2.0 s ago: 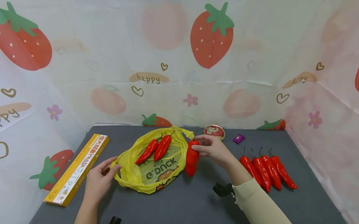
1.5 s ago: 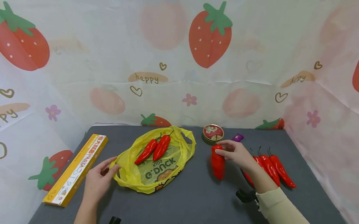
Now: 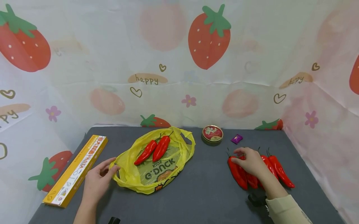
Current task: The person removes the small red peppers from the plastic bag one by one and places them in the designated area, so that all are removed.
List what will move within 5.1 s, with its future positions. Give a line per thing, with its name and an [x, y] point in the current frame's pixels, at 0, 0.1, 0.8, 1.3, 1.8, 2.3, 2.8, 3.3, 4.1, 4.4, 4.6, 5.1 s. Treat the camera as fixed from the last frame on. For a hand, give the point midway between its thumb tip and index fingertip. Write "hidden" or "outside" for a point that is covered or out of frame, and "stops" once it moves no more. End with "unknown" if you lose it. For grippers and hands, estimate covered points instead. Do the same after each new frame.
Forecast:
small red pepper: [162, 148] [162, 148] [162, 148] [162, 148] [162, 148] [160, 149] [159, 154] [160, 154] [195, 159] [214, 163] [220, 168] [226, 174]
right hand: [226, 153] [224, 150] [198, 141] [175, 136] [163, 135] [162, 140] [160, 142] [158, 143] [192, 146] [209, 149] [215, 154] [220, 159]

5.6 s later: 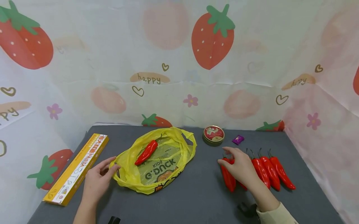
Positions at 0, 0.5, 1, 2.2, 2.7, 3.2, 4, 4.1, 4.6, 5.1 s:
small red pepper: [147, 152] [147, 152] [147, 152] [149, 155] [150, 152] [158, 151] [197, 162] [204, 163] [216, 172] [218, 174]
right hand: [215, 151] [194, 141] [166, 135] [149, 143] [149, 139] [157, 138] [193, 147] [198, 148] [208, 157] [210, 158]

